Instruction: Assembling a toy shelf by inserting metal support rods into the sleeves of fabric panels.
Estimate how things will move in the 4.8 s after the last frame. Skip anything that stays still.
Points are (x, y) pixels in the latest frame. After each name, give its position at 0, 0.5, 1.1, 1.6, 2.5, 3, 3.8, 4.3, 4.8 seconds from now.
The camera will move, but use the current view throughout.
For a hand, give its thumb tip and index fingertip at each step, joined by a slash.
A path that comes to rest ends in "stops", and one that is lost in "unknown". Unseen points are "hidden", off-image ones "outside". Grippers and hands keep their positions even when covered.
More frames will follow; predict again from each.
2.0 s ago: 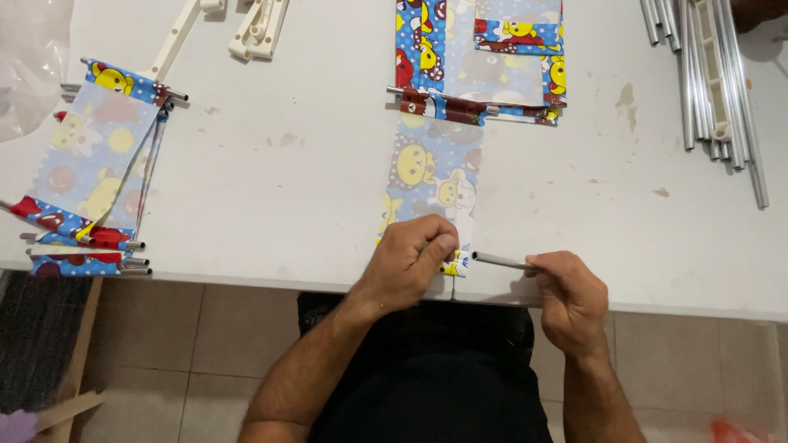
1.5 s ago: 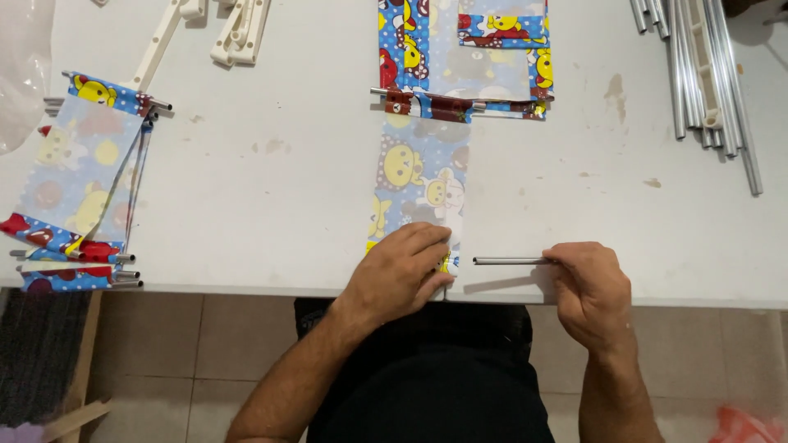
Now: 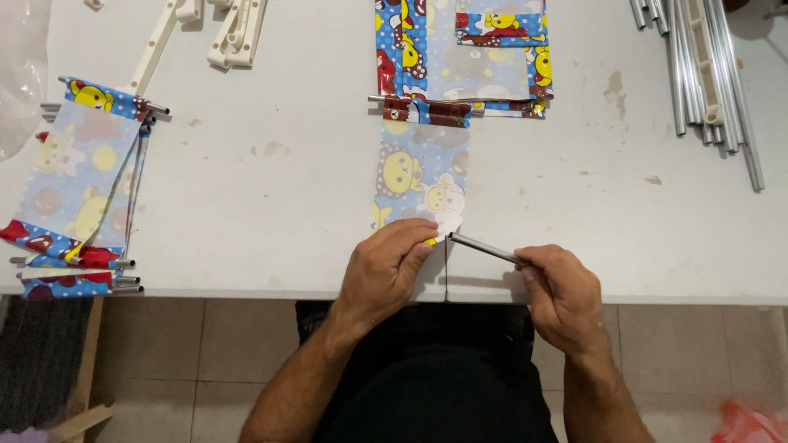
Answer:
cartoon fabric panel with yellow chick and white rabbit: (421, 175) (420, 174) (419, 178) (419, 178) (419, 178) (420, 183) (423, 199) (432, 197) (283, 154)
short metal rod: (494, 251) (492, 253) (493, 254) (494, 257) (496, 256) (496, 264) (499, 264) (448, 266) hidden
left hand: (431, 241)/(439, 233) (431, 242)/(440, 231) (434, 249)/(438, 232) (436, 250)/(439, 232) (436, 249)/(440, 232) (444, 259)/(446, 246) (459, 267)/(447, 255) (482, 275)/(472, 269) (248, 200)/(240, 210)
right hand: (526, 265)/(516, 255) (525, 267)/(513, 258) (530, 271)/(518, 259) (528, 274)/(517, 260) (529, 272)/(518, 260) (539, 271)/(522, 262) (546, 260)/(538, 252) (480, 292)/(474, 240) (480, 284)/(475, 240)

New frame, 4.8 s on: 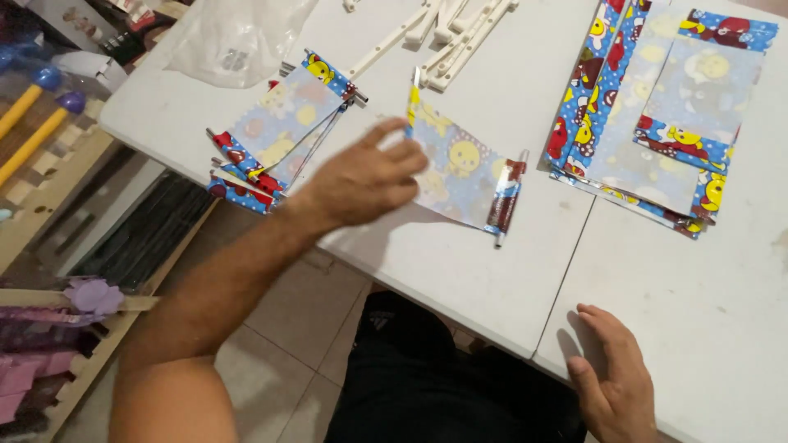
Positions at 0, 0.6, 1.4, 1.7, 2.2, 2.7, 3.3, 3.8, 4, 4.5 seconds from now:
cartoon fabric panel with yellow chick and white rabbit: (458, 166) (277, 122) (288, 123) stops
cartoon fabric panel with dark bear: (702, 96) (702, 96) (702, 96) (702, 107) (602, 275) (577, 291) (568, 291) (600, 271) stops
short metal rod: hidden hidden hidden hidden hidden (734, 179) (695, 191) (710, 206) (694, 209) (693, 206)
left hand: (408, 189)/(398, 194) (235, 194)/(250, 174) (671, 166)/(690, 132) (660, 162)/(660, 161) (566, 368)/(549, 324) (616, 233)/(641, 206) (598, 227)/(628, 208) (625, 205)/(664, 174) stops
right hand: (576, 356)/(583, 315) (567, 365)/(571, 318) (776, 219)/outside (787, 188)/outside outside (772, 218)/(764, 190) (725, 213)/(714, 200) (732, 211)/(726, 207) (727, 219)/(721, 212) (741, 217)/(733, 211)

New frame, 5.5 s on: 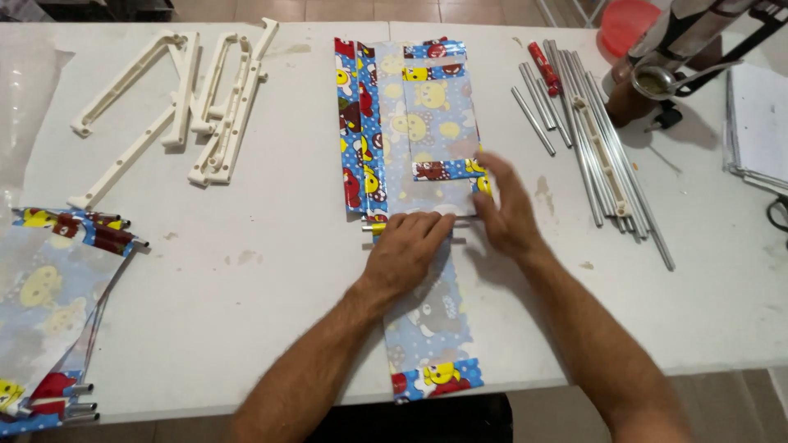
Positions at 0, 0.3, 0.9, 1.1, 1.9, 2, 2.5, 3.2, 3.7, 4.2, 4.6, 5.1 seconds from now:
cartoon fabric panel with dark bear: (426, 310) (396, 303) (391, 293) (389, 293) (388, 289) (388, 288) (392, 286) (71, 275) (28, 309) stops
cartoon fabric panel with yellow chicks: (441, 123) (441, 123) (441, 123) (441, 123) (441, 123) (441, 123) (441, 123) (441, 123) (441, 123) (441, 123) (451, 120) (431, 291)
short metal rod: (416, 226) (402, 224) (401, 229) (401, 231) (399, 229) (399, 227) (399, 230) (139, 261) hidden hidden hidden hidden
short metal rod: (533, 121) (531, 128) (542, 131) (509, 200) (464, 382) (459, 379) (402, 371) outside hidden hidden hidden hidden
left hand: (438, 238)/(455, 216) (417, 228)/(433, 216) (414, 395)/(418, 369) (412, 382)/(413, 365) (409, 378)/(406, 362) (415, 379)/(408, 364) (425, 376)/(420, 369) (44, 340)/(44, 347) (129, 352)/(146, 321) (447, 198)/(455, 172) (456, 174)/(453, 178) (421, 372)/(417, 366)
right hand: (479, 188)/(481, 154) (519, 162)/(528, 158) (562, 153)/(561, 156) (535, 221)/(524, 209) (484, 389)/(481, 377) (485, 378)/(478, 373) (426, 377)/(420, 369) (449, 361)/(445, 337) (508, 249)/(507, 219) (518, 147)/(544, 128) (541, 136)/(548, 133) (535, 137)/(545, 131)

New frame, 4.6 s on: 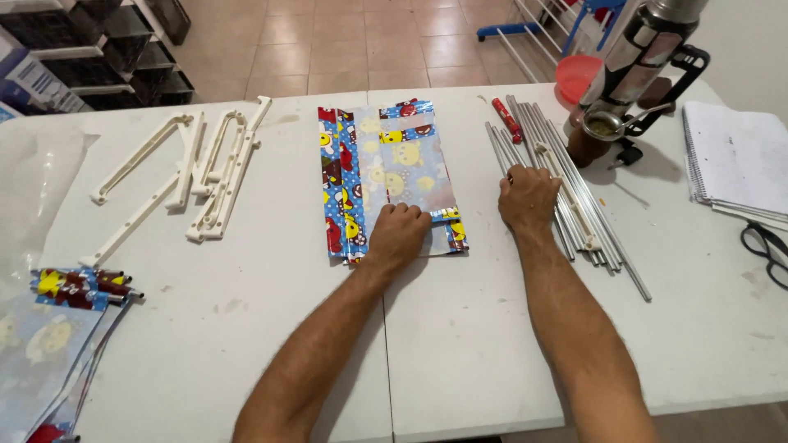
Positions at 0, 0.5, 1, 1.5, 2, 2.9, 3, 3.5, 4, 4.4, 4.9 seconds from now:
cartoon fabric panel with yellow chicks: (416, 175) (394, 333) (396, 351) (386, 344) (376, 344) (372, 344) (372, 343) (384, 345) (384, 343) (390, 349) (388, 334)
short metal rod: hidden (488, 166) (475, 170) (438, 237) (427, 251) (422, 252) (422, 252) (425, 262) (420, 264) (393, 276) (367, 258)
left hand: (425, 222)/(423, 226) (389, 417)/(387, 412) (415, 283)/(416, 262) (381, 260)/(390, 262) (385, 267)/(386, 263) (382, 262)/(387, 261) (382, 260)/(387, 259) (397, 266)/(395, 264) (402, 271)/(401, 269) (421, 275)/(420, 274) (398, 261)/(408, 240)
right hand: (505, 183)/(511, 181) (499, 185)/(507, 179) (488, 207)/(485, 197) (468, 232)/(458, 231) (445, 242)/(448, 243) (446, 245)/(448, 240) (447, 244)/(448, 241) (451, 250)/(453, 245) (441, 253)/(445, 241) (428, 278)/(413, 237) (486, 209)/(502, 178)

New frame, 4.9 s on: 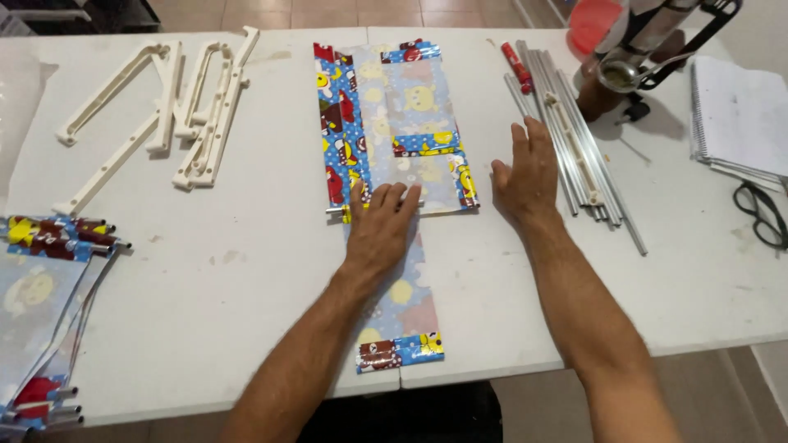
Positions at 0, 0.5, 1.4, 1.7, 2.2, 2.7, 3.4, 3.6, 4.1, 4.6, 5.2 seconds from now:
cartoon fabric panel with yellow chicks: (396, 285) (396, 290) (397, 289) (396, 290) (407, 282) (398, 278) (403, 282) (402, 286) (329, 270) (52, 299) (42, 300)
short metal rod: (374, 209) (378, 211) (377, 213) (379, 214) (391, 215) (389, 217) (391, 218) (401, 222) (379, 246) (120, 241) hidden
short metal rod: hidden hidden (550, 120) (507, 152) (480, 177) (475, 339) (450, 351) (420, 358) (275, 316) outside hidden
left hand: (406, 213)/(417, 191) (401, 222)/(414, 202) (400, 217)/(413, 207) (404, 217)/(412, 207) (430, 371)/(424, 347) (416, 351)/(405, 349) (429, 358)/(418, 348) (426, 361)/(422, 353) (284, 315)/(282, 326) outside (312, 290)/(331, 272)
right hand: (496, 160)/(515, 127) (505, 144)/(524, 143) (546, 149)/(544, 144) (526, 176)/(521, 165) (504, 188)/(499, 180) (499, 343)/(485, 336) (493, 348)/(476, 346) (463, 356)/(452, 345) (451, 335)/(452, 310) (444, 352)/(439, 323) (499, 166)/(523, 147)

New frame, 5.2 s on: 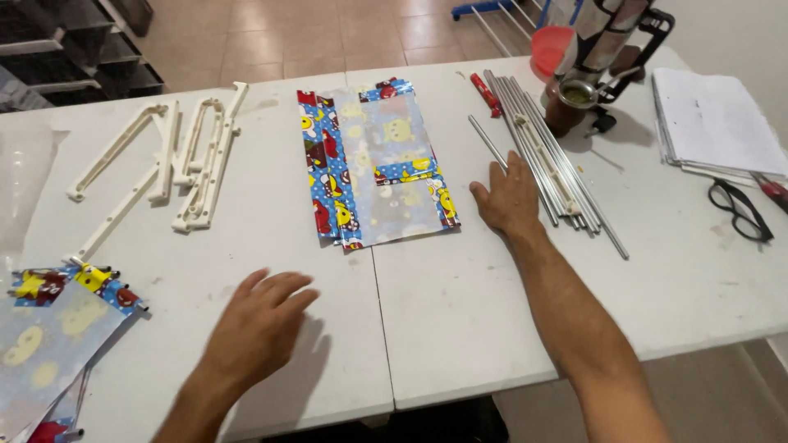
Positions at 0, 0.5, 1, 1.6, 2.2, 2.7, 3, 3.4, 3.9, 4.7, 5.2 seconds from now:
cartoon fabric panel with blue hems: (396, 130) (403, 127) (403, 136) (373, 268) (356, 316) (349, 316) (349, 315) (350, 319) (346, 323) (348, 329) (356, 335)
short metal rod: (489, 143) (490, 150) (501, 138) (516, 129) (419, 188) (382, 221) (381, 220) (380, 224) (378, 227) (378, 233) (359, 245)
left hand: (298, 314)/(316, 295) (414, 183)/(409, 167) (411, 182)/(409, 179) (380, 330)/(378, 331) (362, 248)/(353, 234) (357, 251)/(353, 237) (364, 255)/(358, 239) (366, 255)/(361, 241) (355, 252)/(360, 243) (367, 254)/(366, 248) (390, 259)/(386, 258)
right hand: (473, 184)/(494, 164) (503, 177)/(505, 162) (507, 175)/(501, 167) (508, 172)/(500, 154) (450, 199)/(439, 190) (423, 228)/(410, 225) (425, 230)/(410, 227) (423, 232)/(407, 229) (426, 230)/(409, 227) (425, 233)/(410, 230) (401, 262)/(381, 222)

